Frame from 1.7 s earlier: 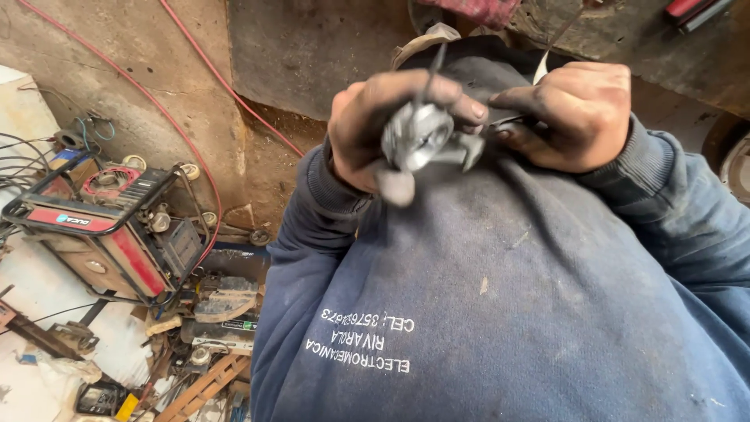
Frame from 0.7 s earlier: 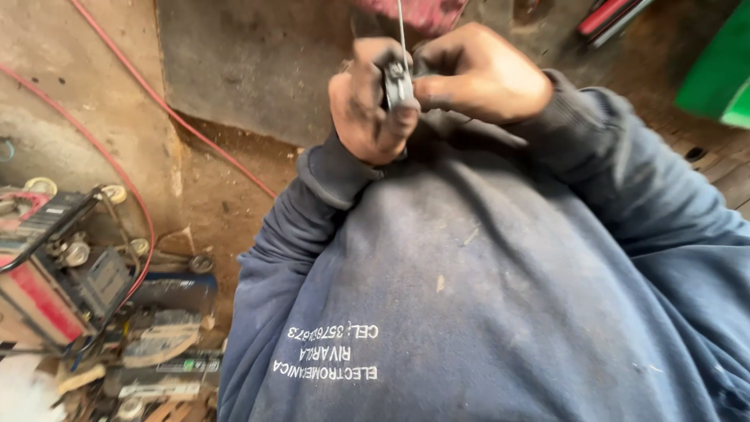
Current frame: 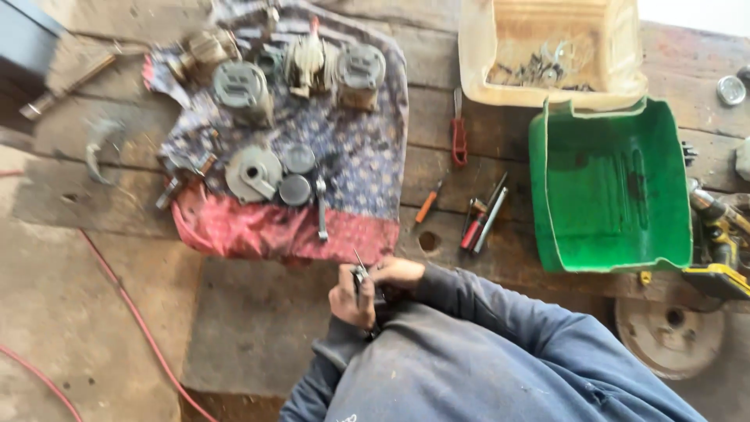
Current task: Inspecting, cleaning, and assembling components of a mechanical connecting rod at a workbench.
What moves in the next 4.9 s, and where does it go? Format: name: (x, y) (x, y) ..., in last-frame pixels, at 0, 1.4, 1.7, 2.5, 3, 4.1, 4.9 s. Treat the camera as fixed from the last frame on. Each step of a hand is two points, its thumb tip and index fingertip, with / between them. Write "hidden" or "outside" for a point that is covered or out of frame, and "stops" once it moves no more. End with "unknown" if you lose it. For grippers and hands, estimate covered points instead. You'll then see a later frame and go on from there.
silver connecting rod: (360, 281) (350, 257) (349, 256) (350, 250) (351, 260) (346, 271) (353, 284)
left hand: (364, 283)/(361, 273) (353, 253)/(355, 253) (359, 256)/(356, 244) (351, 247)/(353, 243) (343, 256)/(346, 244) (334, 254)/(342, 244) (346, 259)/(351, 254)
right hand: (363, 282)/(370, 291) (361, 258)/(367, 259) (364, 255)/(368, 252) (355, 257)/(365, 266) (355, 266)/(367, 271) (373, 272)/(381, 266) (372, 289)/(386, 284)

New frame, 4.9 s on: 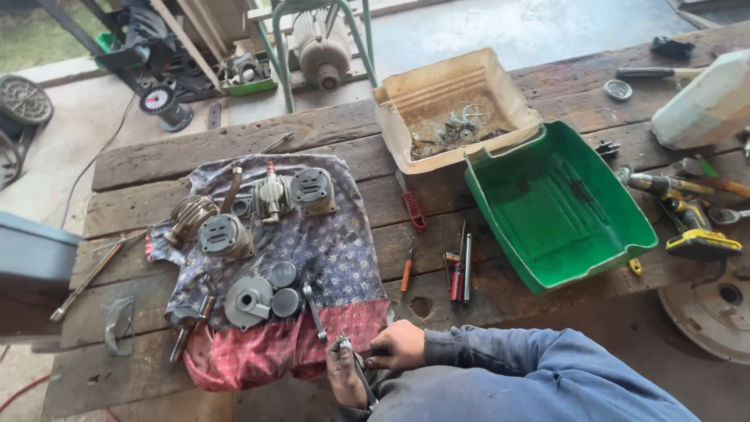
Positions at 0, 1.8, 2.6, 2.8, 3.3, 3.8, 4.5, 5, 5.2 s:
silver connecting rod: (359, 370) (354, 354) (370, 358) (377, 352) (393, 356) (385, 355) (383, 353) (378, 360) (375, 360)
strip of emery cloth: (376, 351) (377, 335) (387, 336) (392, 333) (405, 332) (391, 322) (390, 315) (385, 325) (384, 324)
left hand: (343, 348)/(347, 342) (328, 370)/(345, 362) (361, 341)/(348, 325) (363, 341)/(364, 328) (386, 332)/(390, 326) (370, 322)/(388, 323) (383, 321)/(381, 319) (374, 326)/(379, 334) (372, 326)/(373, 335)
right hand: (373, 367)/(385, 357) (367, 351)/(376, 343) (377, 350)/(386, 342) (385, 345)/(379, 335) (396, 342)/(393, 337) (383, 333)/(382, 333) (384, 324)/(381, 320) (376, 332)/(378, 335) (375, 330)/(385, 343)

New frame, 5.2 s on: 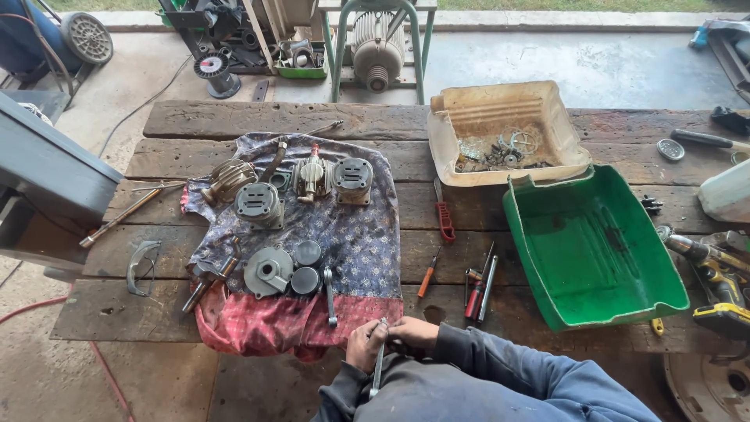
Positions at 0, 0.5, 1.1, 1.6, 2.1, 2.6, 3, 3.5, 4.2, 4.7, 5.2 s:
silver connecting rod: (379, 360) (377, 351) (383, 342) (365, 330) (365, 332) (361, 335) (363, 327) (369, 338) (398, 332) (424, 346) (415, 324)
strip of emery cloth: (394, 327) (393, 326) (386, 312) (380, 300) (380, 311) (380, 321) (373, 301) (376, 306) hidden hidden hidden
left hand: (383, 325)/(381, 335) (378, 321)/(383, 328) (388, 344)/(387, 323) (355, 297)/(359, 301) (358, 305)/(364, 308) (360, 300)/(358, 303) (354, 297)/(362, 302) (355, 305)/(362, 315) (411, 335)/(407, 301) (424, 353)/(437, 331) (421, 331)/(422, 318)
right hand: (383, 331)/(389, 346) (381, 331)/(392, 328) (385, 337)/(389, 347) (367, 311)/(382, 306) (362, 314)/(366, 319) (362, 310)/(360, 314) (367, 306)/(378, 298) (370, 314)/(380, 304) (397, 337)/(387, 326) (416, 346)/(401, 337) (405, 339)/(403, 331)

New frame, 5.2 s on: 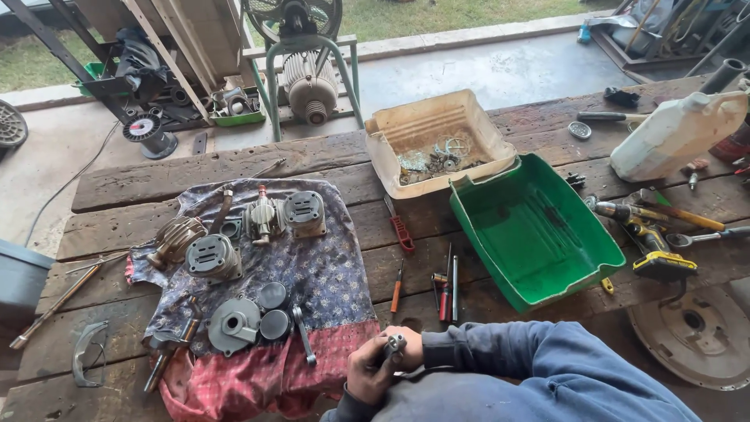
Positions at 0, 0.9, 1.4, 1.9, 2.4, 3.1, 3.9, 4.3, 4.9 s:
silver connecting rod: (390, 348) (382, 359) (399, 344) (419, 369) (405, 376) (378, 349) (360, 333) (349, 339) (342, 353)
strip of emery cloth: hidden hidden hidden hidden hidden (392, 318) (390, 366) (387, 368) hidden
left hand: (398, 354)/(396, 341) (392, 365)/(385, 349) (404, 357)/(393, 346) (416, 367)/(412, 350) (404, 386)/(391, 365) (385, 346)/(375, 337) (368, 329)/(367, 335) (342, 328)/(350, 332) (334, 341)/(344, 349)
right hand: (386, 366)/(382, 359) (384, 378)/(367, 364) (403, 376)/(393, 374) outside (380, 371)/(374, 364) (372, 372)/(363, 361) (364, 361)/(367, 359) (362, 356)/(369, 357) (352, 369)/(358, 370)

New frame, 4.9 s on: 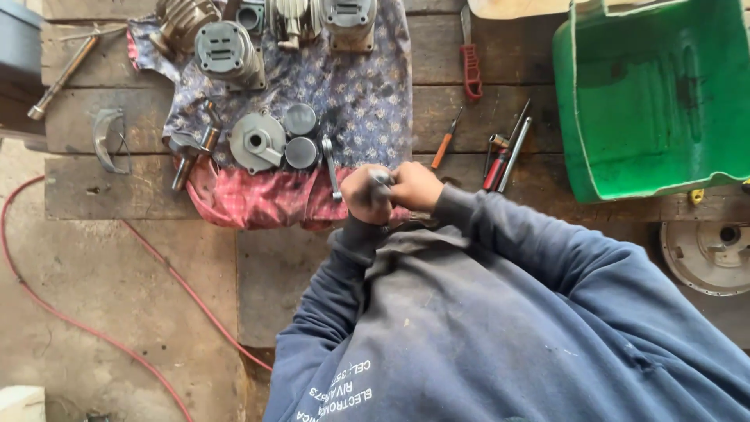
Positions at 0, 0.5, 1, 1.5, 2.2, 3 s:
silver connecting rod: (379, 183) (373, 195) (372, 198) (317, 242) (360, 256) (377, 230)
strip of emery cloth: hidden hidden (394, 188) (451, 227) (405, 216) (412, 224)
left hand: (372, 170)/(381, 177) (390, 191)/(384, 181) (382, 181)/(380, 180) (276, 268)/(339, 232) (334, 313)/(366, 275) (373, 247)/(387, 233)
right hand: (383, 191)/(388, 192) (384, 204)/(384, 189) (396, 192)/(403, 181) (448, 232)/(464, 233) (394, 236)/(390, 220) (414, 227)/(421, 227)

